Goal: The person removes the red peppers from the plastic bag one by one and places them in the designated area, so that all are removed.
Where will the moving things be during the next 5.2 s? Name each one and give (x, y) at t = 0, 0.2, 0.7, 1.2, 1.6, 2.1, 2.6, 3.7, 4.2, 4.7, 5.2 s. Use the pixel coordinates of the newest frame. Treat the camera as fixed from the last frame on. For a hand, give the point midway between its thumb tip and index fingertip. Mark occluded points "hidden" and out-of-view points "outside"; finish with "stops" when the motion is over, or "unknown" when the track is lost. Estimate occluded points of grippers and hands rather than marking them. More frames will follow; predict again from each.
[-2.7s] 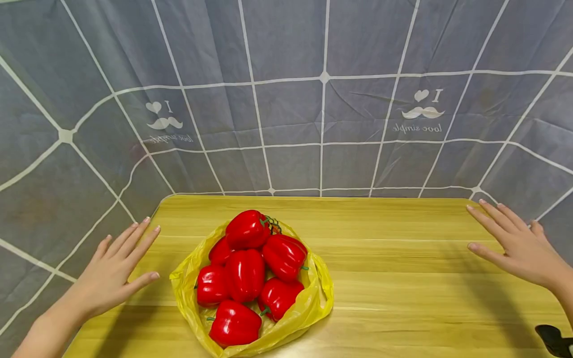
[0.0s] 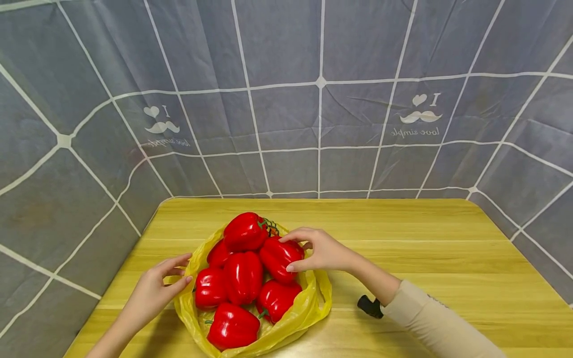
red bell pepper: (281, 259) (281, 258) (284, 252) (300, 235) (318, 224) (334, 219) (340, 222) (336, 217) (331, 207) (327, 203) (326, 203)
right hand: (280, 256) (280, 256) (286, 249) (303, 229) (320, 219) (335, 215) (341, 217) (337, 210) (333, 200) stops

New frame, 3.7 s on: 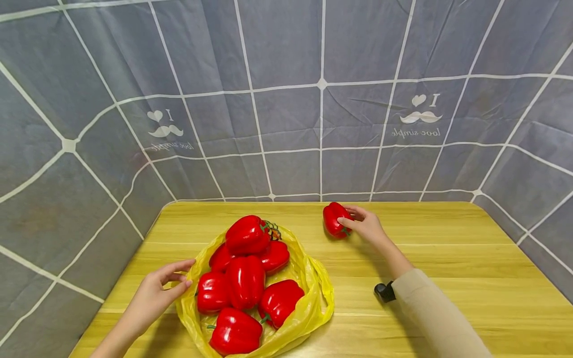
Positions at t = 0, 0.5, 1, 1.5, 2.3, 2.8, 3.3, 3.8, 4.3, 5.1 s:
red bell pepper: (337, 220) (331, 208) (328, 204) (326, 204) (330, 199) stops
right hand: (339, 214) (335, 203) (336, 201) (336, 200) (326, 205) (300, 208) (272, 208) (255, 214) (248, 223) (247, 229)

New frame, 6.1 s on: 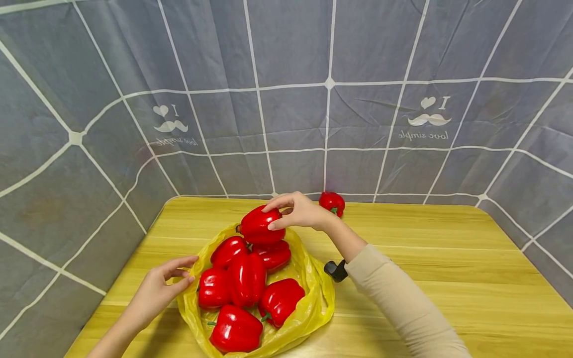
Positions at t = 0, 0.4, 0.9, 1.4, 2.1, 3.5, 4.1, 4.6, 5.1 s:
red bell pepper: (262, 226) (276, 219) (294, 211) (312, 212) (335, 217) (364, 228) (365, 222) (363, 214) (359, 210)
right hand: (264, 219) (277, 213) (297, 208) (313, 208) (338, 213) (367, 222) (366, 217) (363, 210) (359, 205)

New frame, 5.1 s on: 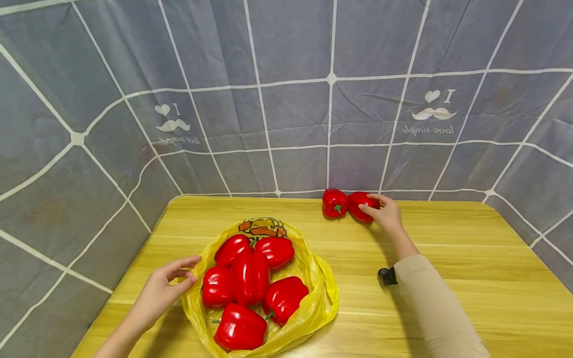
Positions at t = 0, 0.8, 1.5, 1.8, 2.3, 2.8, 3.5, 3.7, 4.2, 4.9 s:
right hand: (362, 201) (359, 197) (354, 197) (341, 200) (317, 210) (289, 220) (256, 238) (249, 244) (235, 253) (237, 272)

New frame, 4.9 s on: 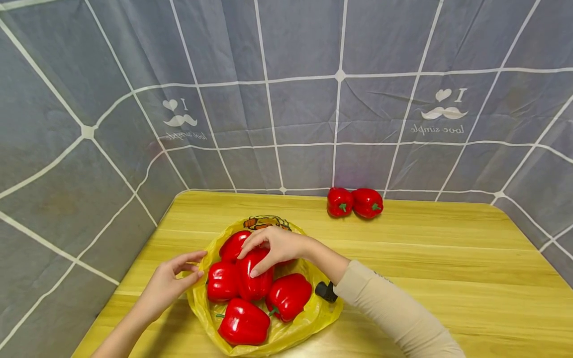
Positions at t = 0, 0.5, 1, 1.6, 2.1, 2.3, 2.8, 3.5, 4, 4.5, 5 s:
red bell pepper: (255, 274) (255, 274) (255, 274) (256, 277) (255, 277) (256, 275) (258, 268) (270, 253) (285, 244) (309, 232) (344, 227)
right hand: (242, 268) (244, 270) (245, 275) (247, 279) (247, 278) (248, 277) (251, 270) (263, 254) (282, 243) (304, 232) (338, 227)

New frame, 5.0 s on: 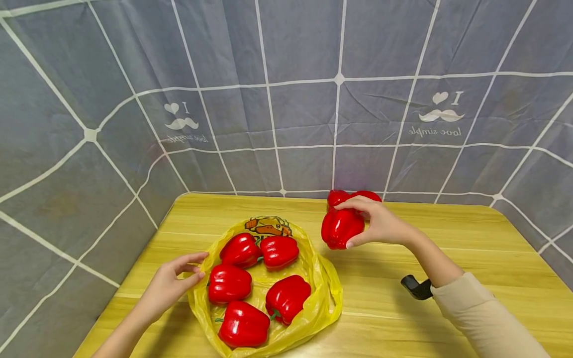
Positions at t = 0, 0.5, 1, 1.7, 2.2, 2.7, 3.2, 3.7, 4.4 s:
red bell pepper: (343, 228) (378, 227) (400, 230) (413, 231) (412, 227) (407, 216) (404, 206) (400, 203) (398, 205)
right hand: (338, 228) (373, 227) (395, 229) (409, 228) (408, 225) (405, 213) (402, 204) stops

